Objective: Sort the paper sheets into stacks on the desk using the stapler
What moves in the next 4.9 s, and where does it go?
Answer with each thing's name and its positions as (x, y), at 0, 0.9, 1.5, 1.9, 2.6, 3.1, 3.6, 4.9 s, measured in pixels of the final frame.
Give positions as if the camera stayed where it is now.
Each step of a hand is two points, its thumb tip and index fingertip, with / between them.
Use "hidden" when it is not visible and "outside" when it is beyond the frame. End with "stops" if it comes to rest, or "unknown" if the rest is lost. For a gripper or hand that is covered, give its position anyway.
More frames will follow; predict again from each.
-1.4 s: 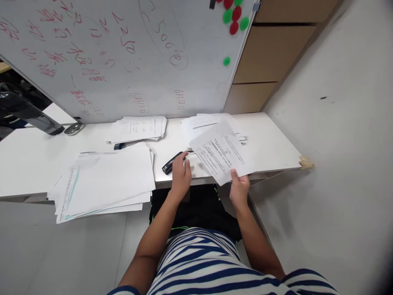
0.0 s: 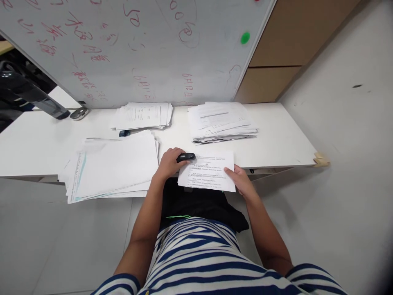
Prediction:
printed sheets with headings: (208, 170) (210, 163) (210, 164) (210, 166) (226, 162) (219, 154) (214, 158) (134, 114)
left hand: (189, 162)/(188, 156) (204, 140)/(197, 148) (203, 142)/(198, 149) (189, 139)/(185, 148) (182, 146)/(178, 156) (180, 146)/(181, 153) (184, 155)/(179, 165) (117, 109)/(115, 119)
right hand: (225, 168)/(222, 164) (226, 153)/(227, 158) (226, 153)/(230, 159) (225, 153)/(231, 158) (247, 149)/(241, 147) (244, 146)/(243, 147) (243, 148)/(243, 150) (221, 149)/(218, 150)

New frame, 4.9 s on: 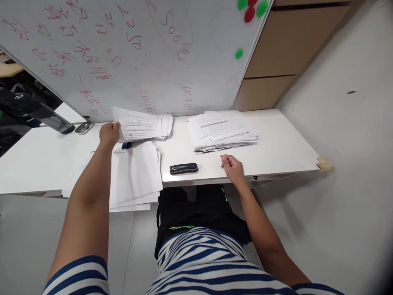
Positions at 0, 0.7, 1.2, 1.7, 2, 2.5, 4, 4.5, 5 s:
black stapler: (184, 168) (184, 168) (184, 168) (184, 168) (188, 162) (187, 158) (176, 159) stops
printed sheets with headings: (136, 125) (145, 126) stops
blank white sheets: (217, 129) (217, 129) (217, 129) (217, 129) (217, 129) (216, 122) (219, 160) (223, 166) (227, 163)
left hand: (120, 121)/(118, 131) (142, 139)/(145, 136) (141, 139)/(145, 134) (193, 160)/(191, 147) (192, 167)/(189, 160) (191, 161)/(189, 155) (207, 154)/(197, 147) (209, 160)/(201, 158) (212, 162)/(205, 166)
right hand: (223, 157)/(221, 157) (222, 157)/(220, 158) (222, 158)/(220, 157) (222, 156)/(221, 155) (214, 138)/(215, 129) (216, 134)/(216, 128) (242, 151)/(235, 159) (246, 152)/(238, 154) (248, 158)/(244, 162)

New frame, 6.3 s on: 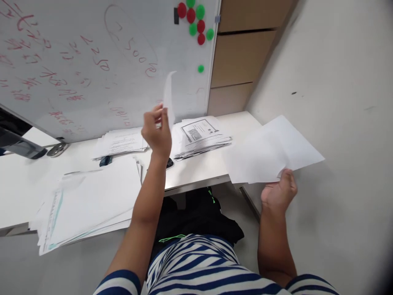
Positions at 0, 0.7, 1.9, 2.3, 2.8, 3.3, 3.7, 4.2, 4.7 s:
black stapler: (168, 164) (168, 164) (168, 164) (168, 164) (166, 164) (168, 173) (168, 174) stops
blank white sheets: (272, 153) (235, 149) (184, 161) (180, 157) (208, 172) (206, 175) (194, 176) (192, 172) (194, 171)
single white sheet: (169, 100) (188, 134) stops
left hand: (167, 112)/(165, 114) (218, 154)/(214, 134) (171, 160)/(170, 158) (170, 162)/(171, 161) (171, 166)/(164, 158) (171, 175)/(168, 168) (173, 177)/(170, 170) (173, 156)/(171, 164) (176, 159)/(173, 167)
right hand: (289, 169)/(281, 162) (257, 156)/(251, 162) (195, 166)/(195, 167) (205, 172)/(209, 163) (223, 177)/(224, 172) (223, 177)/(222, 173) (210, 175)/(208, 172) (203, 164)/(205, 167) (207, 164)/(210, 169)

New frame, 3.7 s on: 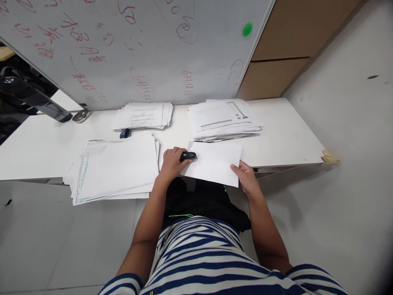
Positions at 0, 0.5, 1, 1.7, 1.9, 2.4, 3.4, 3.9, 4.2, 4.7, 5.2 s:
blank white sheets: (213, 162) (211, 158) (213, 158) (213, 157) (214, 157) (239, 156) (185, 138) (157, 122) (145, 115) stops
left hand: (190, 160)/(188, 153) (193, 138)/(190, 146) (194, 142)/(191, 150) (182, 141)/(183, 150) (184, 148)/(183, 154) stops
right hand: (231, 164)/(228, 160) (225, 151)/(225, 154) (229, 152)/(230, 157) (229, 151)/(228, 155) (230, 150)/(229, 153) (260, 152)/(258, 151) (206, 132)/(204, 134) unknown

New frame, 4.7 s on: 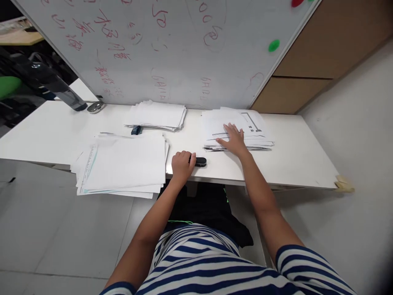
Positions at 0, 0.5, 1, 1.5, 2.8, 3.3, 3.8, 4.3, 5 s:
single white sheet: (222, 125) (222, 127) (232, 109) (230, 113) (224, 124) (224, 124) hidden hidden hidden
sheets with dense printed text: hidden hidden hidden hidden hidden hidden (237, 119) (243, 147) (236, 157)
left hand: (193, 154)/(191, 159) (193, 154)/(191, 159) (193, 154)/(191, 160) (193, 154)/(191, 160) (193, 154)/(191, 160) (194, 154)/(191, 160) (192, 154)/(190, 158) (206, 156)/(201, 158) (222, 159)/(220, 153)
right hand: (217, 138)/(223, 125) (234, 131)/(236, 120) (240, 127)/(237, 124) (239, 127)/(236, 129) (221, 136)/(227, 126) (227, 138)/(225, 130) (246, 128)/(244, 127) (257, 153)/(254, 149) (246, 163)/(245, 158)

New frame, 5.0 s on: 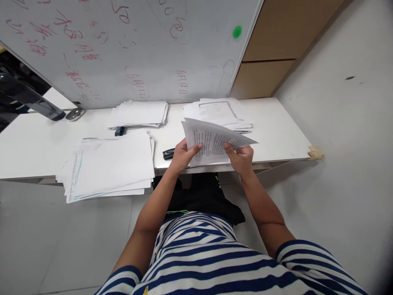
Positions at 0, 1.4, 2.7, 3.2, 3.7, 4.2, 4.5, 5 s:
black stapler: (171, 153) (171, 153) (180, 154) stops
sheets with dense printed text: (214, 142) (213, 134) (220, 167) (206, 165) (208, 162) (209, 162) (208, 161) (216, 157)
left hand: (201, 145)/(200, 140) (206, 150)/(204, 145) (182, 156)/(181, 151) (187, 155)/(184, 148) (195, 138)/(191, 148) (197, 140)/(192, 148) (192, 133)/(187, 144) (192, 155)/(183, 151)
right hand: (224, 145)/(223, 141) (228, 156)/(233, 147) (236, 165)/(235, 164) (221, 161)/(221, 155) (224, 155)/(223, 153) (224, 154)/(222, 150) (224, 153)/(221, 150) (233, 150)/(233, 152)

